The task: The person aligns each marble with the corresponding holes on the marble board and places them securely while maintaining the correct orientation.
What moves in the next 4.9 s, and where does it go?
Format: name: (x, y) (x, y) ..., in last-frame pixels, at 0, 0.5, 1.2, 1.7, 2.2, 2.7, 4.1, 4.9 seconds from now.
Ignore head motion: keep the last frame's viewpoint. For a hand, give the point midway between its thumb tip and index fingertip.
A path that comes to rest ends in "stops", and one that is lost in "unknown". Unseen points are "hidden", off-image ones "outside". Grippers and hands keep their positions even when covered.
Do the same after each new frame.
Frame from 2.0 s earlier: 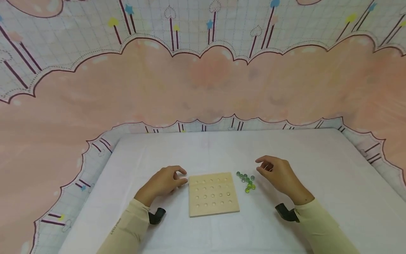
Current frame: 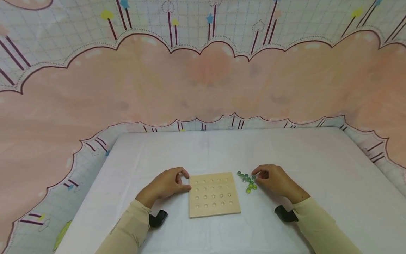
green glass marble: (254, 177) (253, 178) (254, 179) (254, 178) (253, 180) (250, 182) (235, 197) (232, 202)
right hand: (250, 178) (250, 179) (250, 179) (250, 179) (249, 182) (244, 184) (231, 198) (227, 203)

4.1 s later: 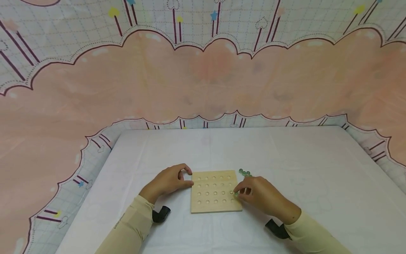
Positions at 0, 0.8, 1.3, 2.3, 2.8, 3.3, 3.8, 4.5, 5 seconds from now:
right hand: (232, 195) (228, 200) (227, 201) (234, 194) (241, 186) (244, 186) stops

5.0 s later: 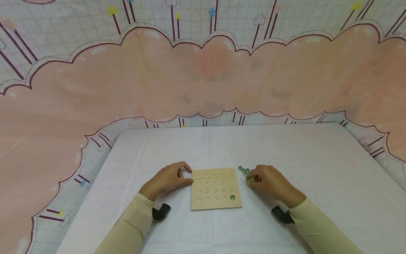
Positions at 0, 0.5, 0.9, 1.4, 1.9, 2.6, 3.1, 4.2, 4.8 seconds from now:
yellow glass marble: (248, 182) (246, 182) (242, 183) (235, 183) (233, 186) (231, 188) stops
right hand: (244, 183) (242, 184) (238, 184) (231, 185) (229, 186) (229, 189) (226, 190) (237, 179) (247, 174)

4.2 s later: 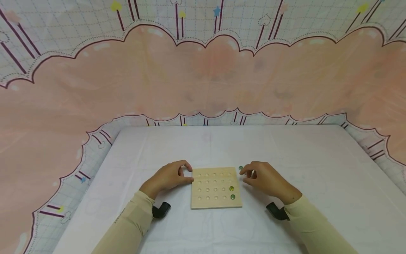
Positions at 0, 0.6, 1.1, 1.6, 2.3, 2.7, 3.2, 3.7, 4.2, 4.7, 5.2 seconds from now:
yellow glass marble: hidden (257, 181) (257, 181) (257, 181) (257, 180) (257, 180) (257, 180) (255, 177) (246, 176) (235, 178) (230, 179)
right hand: (238, 179) (248, 174) (251, 174) (254, 177) (252, 180) (253, 180) (253, 180) (250, 177) (242, 178) (232, 179) (226, 180)

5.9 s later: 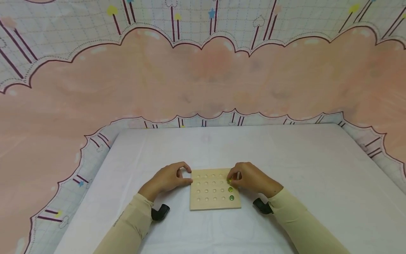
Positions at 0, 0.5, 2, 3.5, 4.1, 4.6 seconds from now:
right hand: (225, 183) (225, 183) (240, 170) stops

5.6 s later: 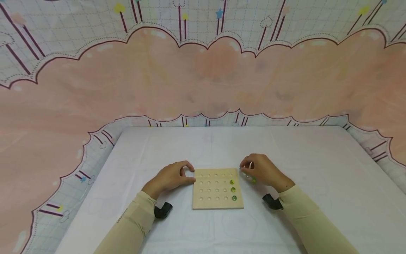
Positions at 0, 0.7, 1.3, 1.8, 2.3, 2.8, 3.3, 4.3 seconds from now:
green glass marble: (242, 169) (233, 173) stops
right hand: (236, 170) (228, 173) (227, 175) (227, 175) (231, 170) (236, 167) (237, 167) (242, 171)

